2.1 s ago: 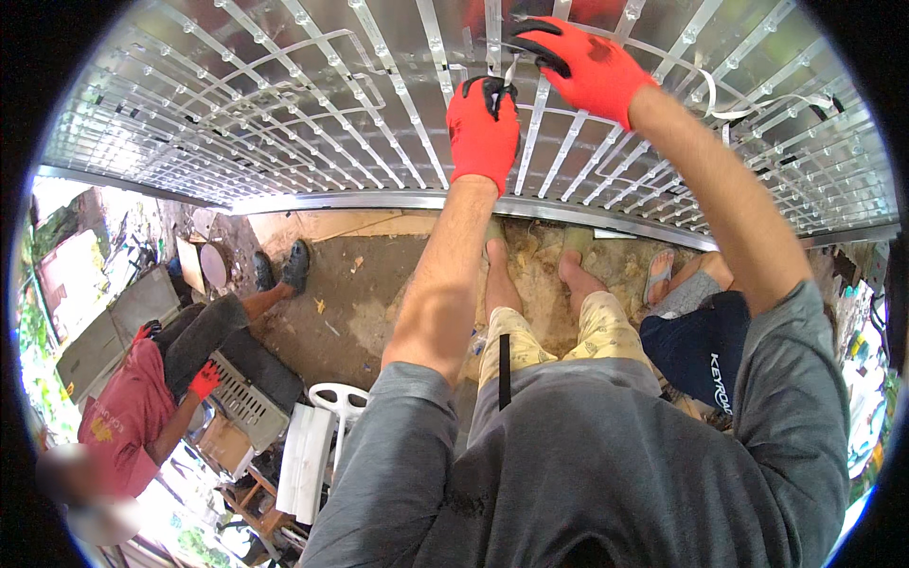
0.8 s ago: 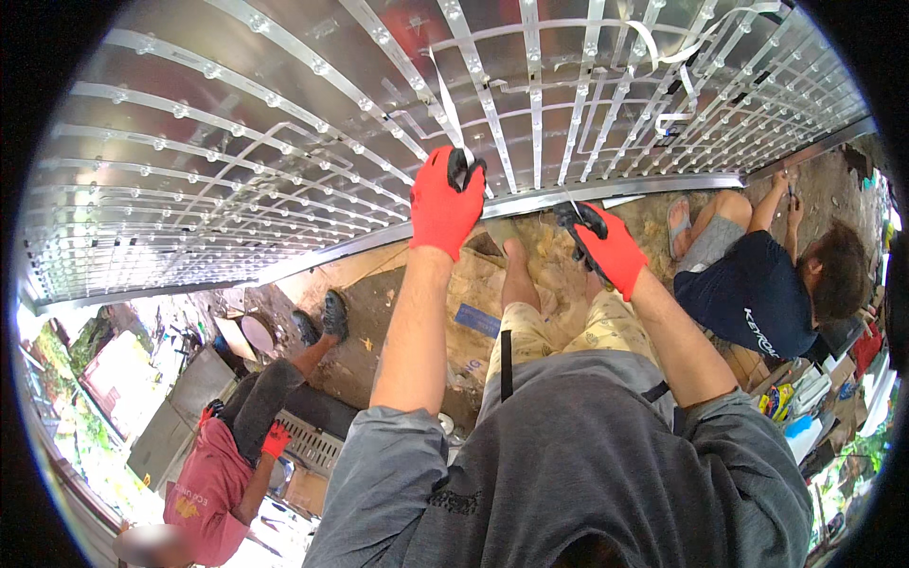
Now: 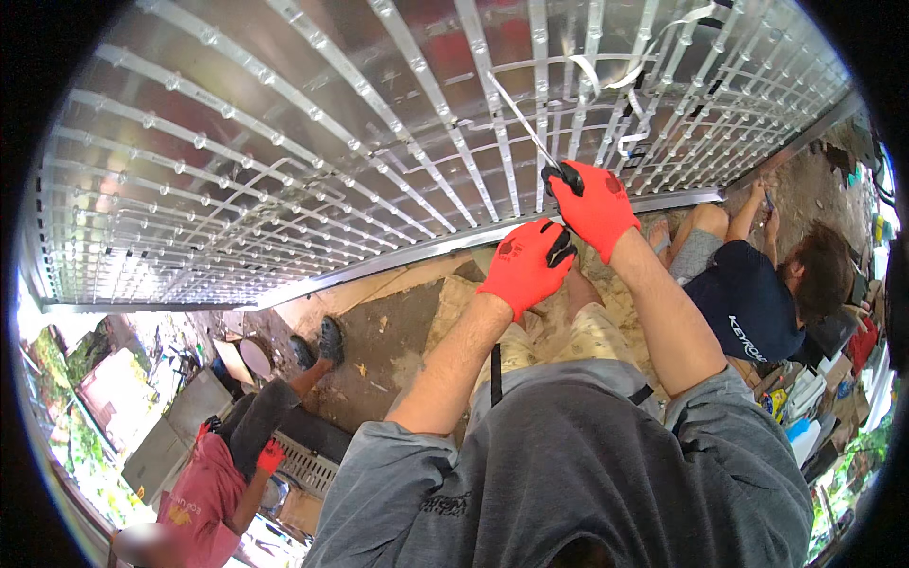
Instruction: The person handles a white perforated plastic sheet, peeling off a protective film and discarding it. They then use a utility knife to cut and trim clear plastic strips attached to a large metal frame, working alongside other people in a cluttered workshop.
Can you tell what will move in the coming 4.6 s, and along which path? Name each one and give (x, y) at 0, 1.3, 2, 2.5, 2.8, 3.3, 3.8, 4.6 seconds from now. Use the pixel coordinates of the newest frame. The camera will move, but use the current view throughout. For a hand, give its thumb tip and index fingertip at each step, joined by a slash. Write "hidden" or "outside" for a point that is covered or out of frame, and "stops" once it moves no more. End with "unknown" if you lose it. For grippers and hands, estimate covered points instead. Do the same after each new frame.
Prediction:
white flat ribbon cable: (525, 125) (567, 111) (567, 87) (627, 118) (620, 109) (625, 107) (616, 108) (597, 128)
yellow and black utility knife: hidden hidden hidden hidden hidden (710, 197) (673, 63) hidden
left hand: (566, 262)/(559, 236) (555, 151)/(546, 139) (567, 156)/(559, 121) (575, 152)/(550, 119) (537, 174)/(518, 150) (554, 100)/(561, 95) (547, 125)/(552, 127) (566, 186)/(569, 182)
right hand: (552, 181)/(560, 185) (667, 216)/(670, 197) (586, 84)/(587, 89) (658, 118)/(654, 125) (676, 144)/(677, 141) (701, 128)/(689, 134) (702, 26)/(693, 17) (621, 139)/(627, 137)

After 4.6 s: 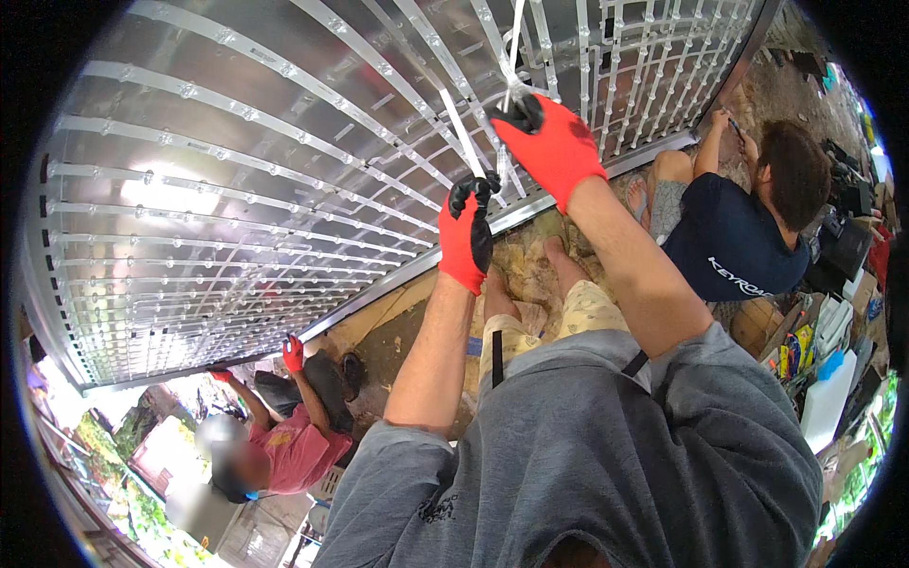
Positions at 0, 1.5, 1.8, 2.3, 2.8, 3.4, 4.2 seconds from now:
white flat ribbon cable: (490, 121) (517, 90) (534, 90) (539, 79) (523, 96) (577, 93) (562, 54)
yellow and black utility knife: hidden (533, 198) (549, 201) (549, 169) (603, 191) (664, 220) hidden
left hand: (476, 186)/(482, 180) (476, 105)/(467, 114) (474, 111)/(463, 116) (480, 106)/(473, 116) (468, 104)/(460, 112) (517, 111)/(512, 108) (582, 64)/(585, 71)
right hand: (512, 124)/(526, 117) (489, 164)/(499, 158) (499, 156)/(502, 162) (523, 115)/(518, 123) (504, 154)/(508, 149) (654, 158)/(641, 162) (659, 240)/(642, 249)

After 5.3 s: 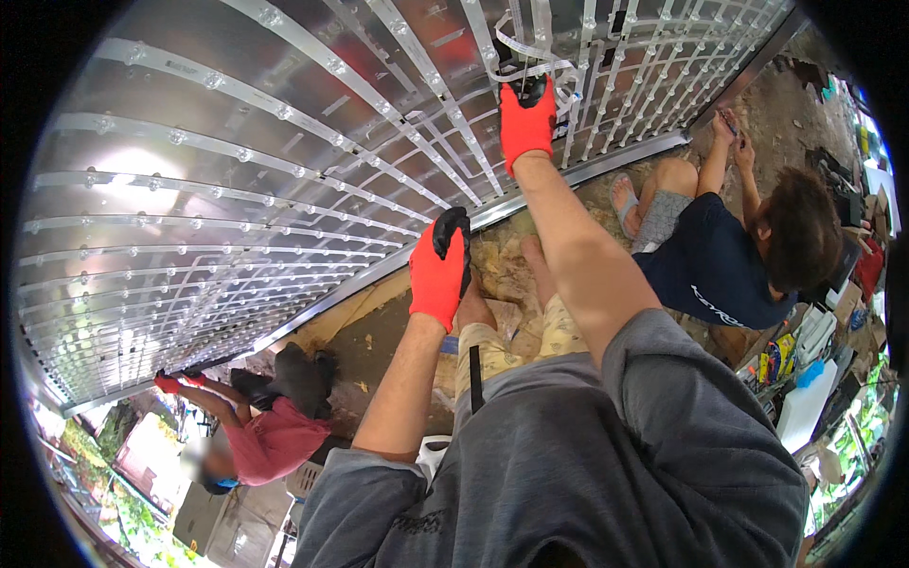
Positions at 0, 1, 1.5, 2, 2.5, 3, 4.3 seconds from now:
white flat ribbon cable: (537, 64) (550, 45) (532, 46) (517, 43) (517, 43) (517, 43) (513, 36)
yellow and black utility knife: hidden (544, 82) (524, 60) (527, 62) (526, 63) (630, 60) (630, 56)
left hand: (461, 232)/(455, 215) (496, 54)/(499, 48) (489, 43)/(504, 36) (486, 170)/(494, 156) (498, 159)/(499, 145) (518, 90)/(514, 79) (521, 73)/(520, 81)
right hand: (502, 83)/(533, 71) (554, 97)/(553, 76) (551, 81)/(549, 70) (551, 77)/(552, 68) (552, 72)/(540, 57) (547, 75)/(539, 64) (559, 79)/(546, 68)

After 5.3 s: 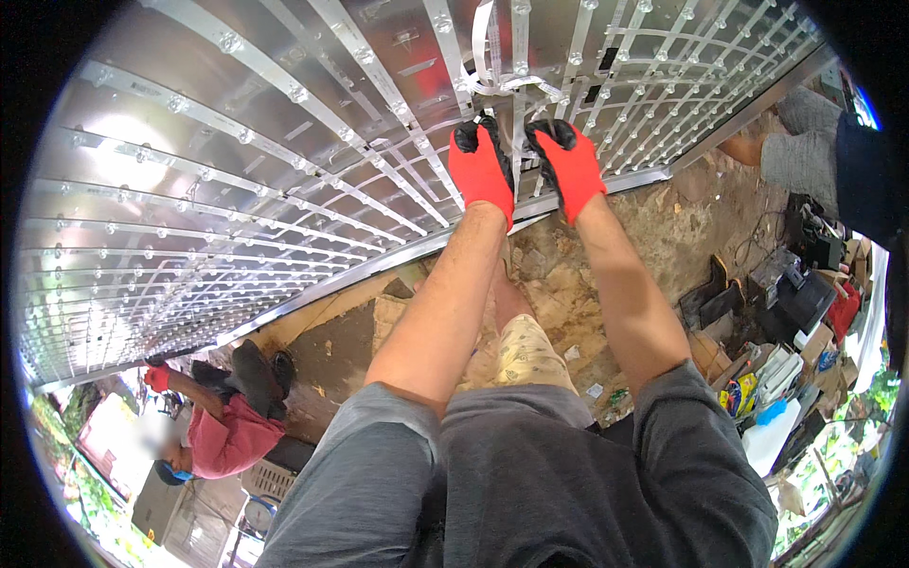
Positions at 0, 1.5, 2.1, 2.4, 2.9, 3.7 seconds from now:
yellow and black utility knife: hidden (517, 212) (491, 226) (478, 233) (460, 243) hidden
left hand: (486, 126)/(487, 126) (414, 279)/(414, 270) (373, 195)/(364, 176) (369, 225)/(370, 216) (320, 205)/(318, 193) (323, 226)/(318, 206)
right hand: (533, 133)/(533, 134) (515, 142)/(509, 143) (444, 183)/(455, 162) (417, 171)/(420, 140) (438, 213)/(447, 196) (351, 198)/(341, 173)

